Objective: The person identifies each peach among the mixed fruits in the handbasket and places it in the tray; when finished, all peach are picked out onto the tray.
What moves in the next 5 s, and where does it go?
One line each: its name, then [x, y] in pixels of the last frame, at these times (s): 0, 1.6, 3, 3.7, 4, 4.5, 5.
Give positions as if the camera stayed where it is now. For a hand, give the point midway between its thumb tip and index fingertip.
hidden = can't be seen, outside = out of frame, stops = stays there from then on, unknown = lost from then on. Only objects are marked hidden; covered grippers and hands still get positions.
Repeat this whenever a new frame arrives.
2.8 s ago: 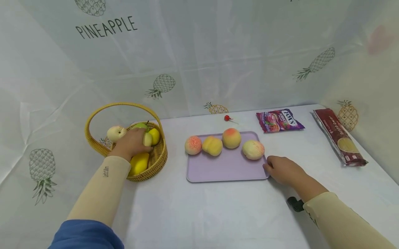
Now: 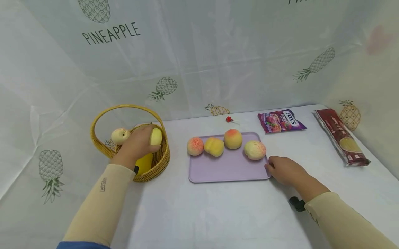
pale yellow-green fruit: [153, 137] [185, 150] [198, 162] [198, 165] stops
left hand: [156, 137] [192, 152] [203, 164] [204, 169] [204, 169] [204, 166] [204, 165]

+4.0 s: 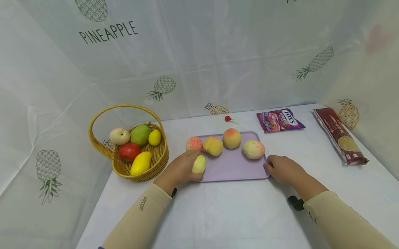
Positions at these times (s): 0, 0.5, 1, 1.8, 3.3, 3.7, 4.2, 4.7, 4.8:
left hand: [203, 169] [203, 166] [203, 165] [189, 160] [154, 151] [146, 152] [143, 156] [147, 157] [148, 159]

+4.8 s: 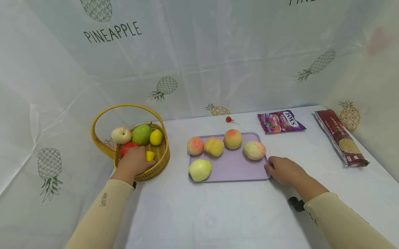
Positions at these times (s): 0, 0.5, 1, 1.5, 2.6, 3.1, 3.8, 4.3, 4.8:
yellow mango: [145, 159] [149, 159] [149, 159] [149, 158] [148, 152] [153, 148] [161, 146] [168, 146] [182, 149]
left hand: [149, 158] [153, 159] [152, 161] [151, 160] [149, 155] [153, 152] [163, 150] [170, 147] [184, 152]

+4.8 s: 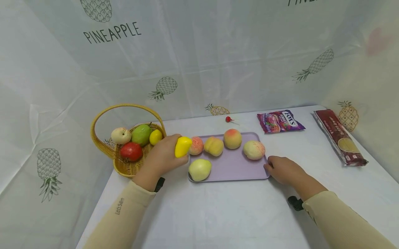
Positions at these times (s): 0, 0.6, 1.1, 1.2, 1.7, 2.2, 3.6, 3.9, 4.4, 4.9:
yellow mango: [181, 148] [194, 149] [203, 152] [205, 153] [216, 157] [221, 160] [225, 165] stops
left hand: [184, 152] [196, 153] [205, 155] [207, 156] [218, 161] [224, 163] [227, 167] [225, 168] stops

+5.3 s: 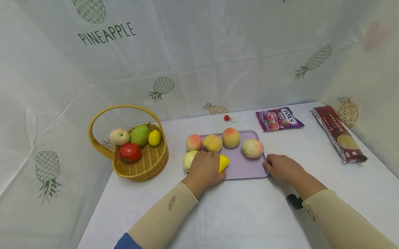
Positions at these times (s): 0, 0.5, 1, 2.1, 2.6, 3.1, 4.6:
left hand: [221, 167] [221, 166] [221, 167] [200, 159] [180, 148] [159, 144] [133, 152]

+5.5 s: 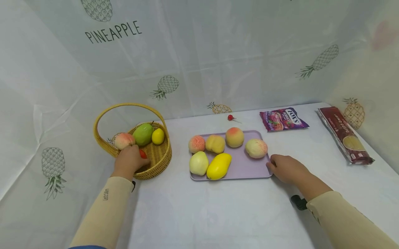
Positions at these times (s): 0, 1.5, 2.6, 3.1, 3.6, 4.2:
red pomegranate: [138, 155] [153, 144] [189, 143] [207, 147] [223, 151] [238, 159]
left hand: [142, 160] [157, 147] [193, 143] [213, 147] [230, 152] [245, 161]

